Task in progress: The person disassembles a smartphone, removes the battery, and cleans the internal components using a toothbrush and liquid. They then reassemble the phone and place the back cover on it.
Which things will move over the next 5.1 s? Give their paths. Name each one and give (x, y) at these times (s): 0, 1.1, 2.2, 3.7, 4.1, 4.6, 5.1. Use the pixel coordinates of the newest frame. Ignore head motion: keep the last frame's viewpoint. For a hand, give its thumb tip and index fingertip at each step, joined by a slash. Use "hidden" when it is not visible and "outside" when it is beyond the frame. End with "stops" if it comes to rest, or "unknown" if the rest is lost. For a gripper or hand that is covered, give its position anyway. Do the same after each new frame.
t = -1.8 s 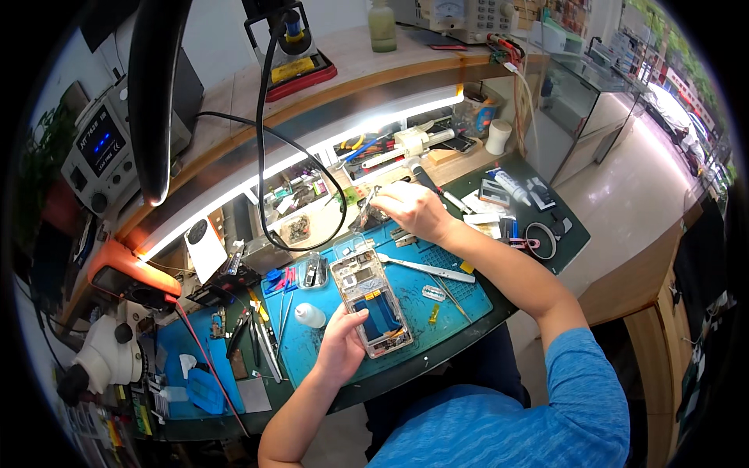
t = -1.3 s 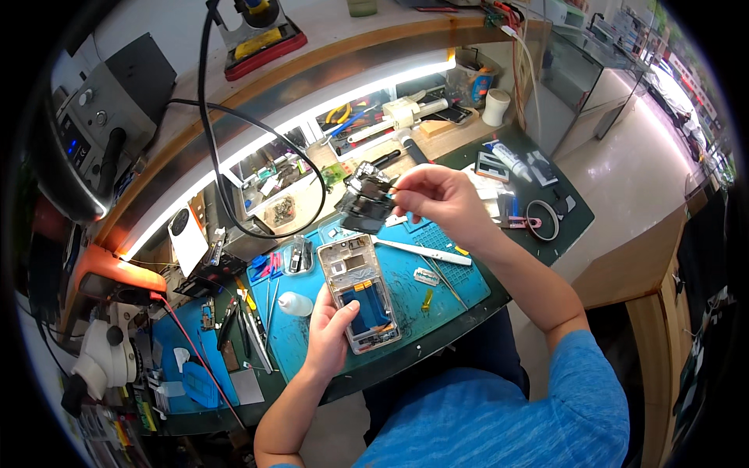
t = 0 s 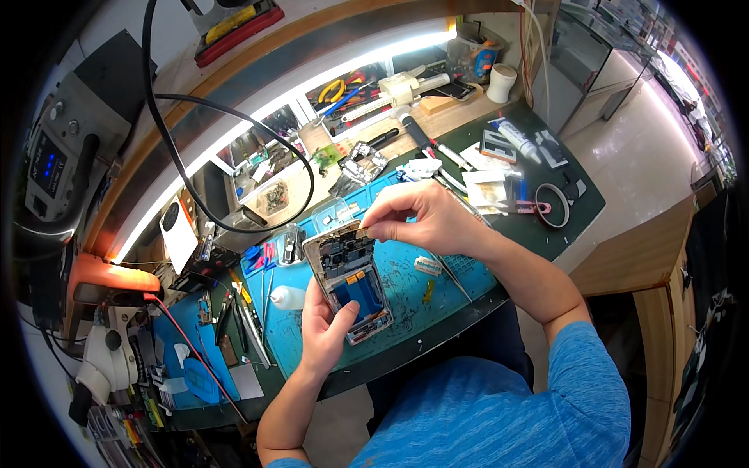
opened smartphone body: (349, 284) (349, 284) (351, 290) (356, 294) (355, 288) (339, 253) (351, 271)
phone motherboard with cameras: (346, 252) (343, 255) (340, 261) (340, 266) (333, 262) (309, 243) (323, 249)
left hand: (355, 304)/(339, 262) (356, 304)/(337, 258) (330, 287)/(339, 261) (337, 290)/(343, 270) (330, 286)/(329, 261) (318, 278)/(312, 245) (349, 273)/(327, 251)
right hand: (374, 234)/(366, 228) (367, 241)/(358, 232) (362, 244)/(362, 235) (357, 253)/(349, 243) (358, 235)/(352, 220) (357, 302)/(337, 258) (365, 263)/(351, 230)

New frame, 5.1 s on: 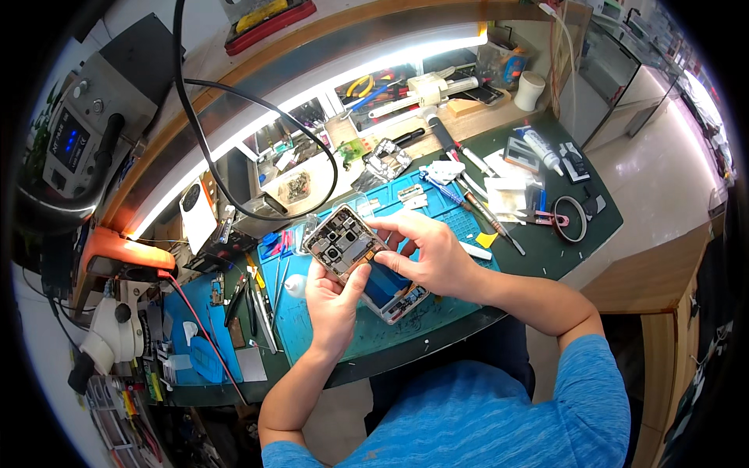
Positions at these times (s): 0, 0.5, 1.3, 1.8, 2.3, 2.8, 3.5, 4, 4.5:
left hand: (363, 267)/(344, 243) (353, 267)/(345, 245) (355, 272)/(345, 248) (353, 271)/(346, 252) (351, 273)/(346, 252) (349, 271)/(348, 247) (351, 275)/(348, 254) stops

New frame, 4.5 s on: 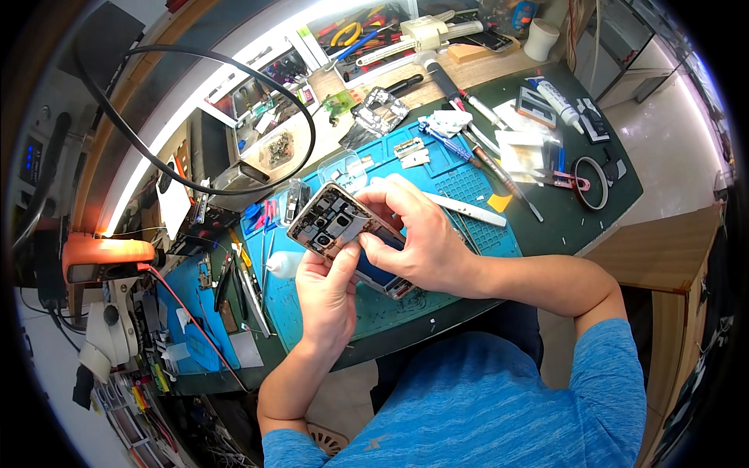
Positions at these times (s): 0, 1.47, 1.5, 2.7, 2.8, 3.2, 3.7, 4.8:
right hand: (365, 239)/(358, 203) (361, 240)/(359, 217) (360, 240)/(358, 216) (363, 247)/(354, 220) stops

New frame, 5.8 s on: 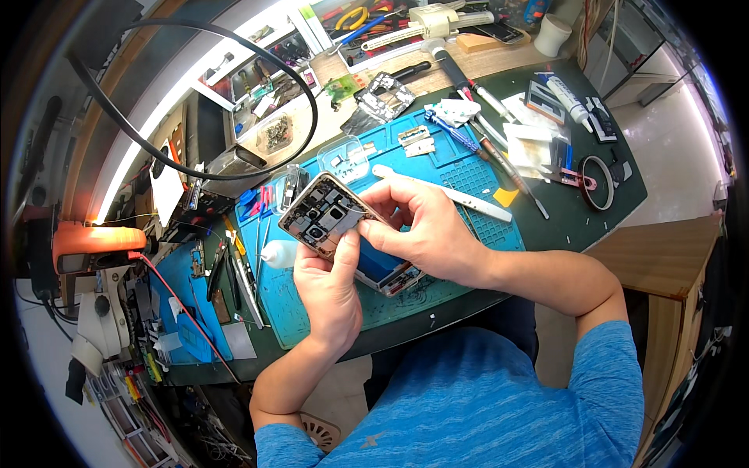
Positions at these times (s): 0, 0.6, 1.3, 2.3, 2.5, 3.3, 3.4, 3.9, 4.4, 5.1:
opened smartphone body: (352, 235) (357, 230) (404, 257) (386, 228) (383, 227) (379, 230) (374, 229) (371, 224) (369, 224) (363, 223)
phone motherboard with cameras: (323, 214) (328, 205) (382, 220) (355, 191) (352, 189) (349, 197) (345, 197) (341, 192) (338, 191) (333, 192)
black phone battery: (545, 103) (545, 103) (545, 103) (543, 102) (545, 101) (465, 193) (424, 205) (382, 248) stops
left hand: (350, 235)/(334, 215) (351, 233)/(337, 209) (393, 270)/(387, 229) (376, 264)/(368, 212) (380, 259)/(364, 208) (368, 243)/(364, 210) (356, 242)/(361, 211) (312, 222)/(363, 204) (327, 227)/(360, 206) (337, 231)/(352, 210)
right hand: (359, 228)/(356, 212) (363, 221)/(356, 202) (560, 107)/(563, 97) (542, 109)/(538, 84) (542, 114)/(542, 75) (462, 163)/(425, 154) (422, 165)/(399, 171) (395, 227)/(370, 209) (396, 229)/(372, 210) (388, 234)/(374, 196)

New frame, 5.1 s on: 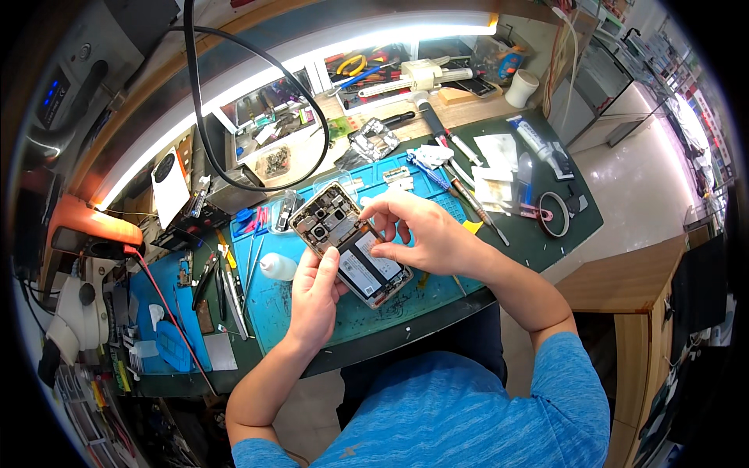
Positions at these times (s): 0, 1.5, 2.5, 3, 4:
phone motherboard with cameras: (325, 216) (328, 233) stops
black phone battery: (367, 263) (367, 279) (370, 279) stops
left hand: (327, 250)/(340, 234) (352, 272)/(341, 246) stops
right hand: (372, 254)/(363, 221) (368, 249)/(364, 239) (367, 248)/(362, 242) (367, 251)/(361, 239) (364, 243)/(360, 236)

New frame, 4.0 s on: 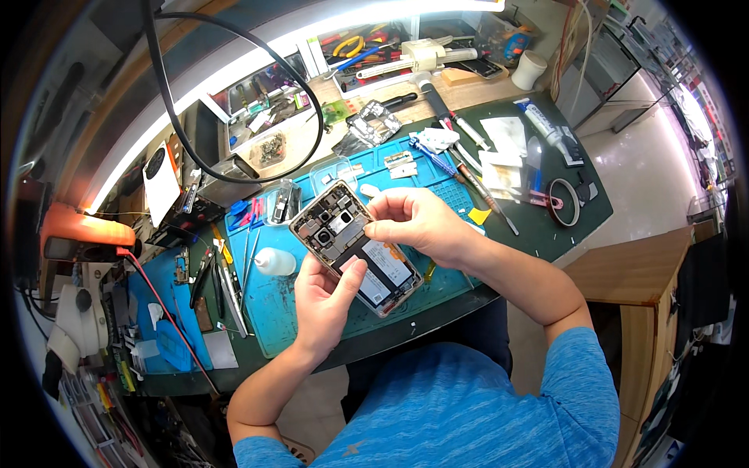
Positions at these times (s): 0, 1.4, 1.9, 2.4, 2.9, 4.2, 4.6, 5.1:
opened smartphone body: (356, 248) (362, 257) (387, 253) (394, 260) (404, 254) (405, 250) stops
left hand: (359, 267)/(346, 238) (339, 257)/(376, 189) (355, 249)/(399, 183) (360, 244)/(398, 180) (363, 239)/(396, 174) (364, 226)/(397, 167) stops
right hand: (365, 234)/(361, 226) (371, 262)/(356, 263) (379, 248)/(359, 260) (385, 244)/(361, 250) (396, 231)/(365, 235) (399, 221)/(367, 237) (401, 221)/(372, 240) (401, 215)/(374, 231)

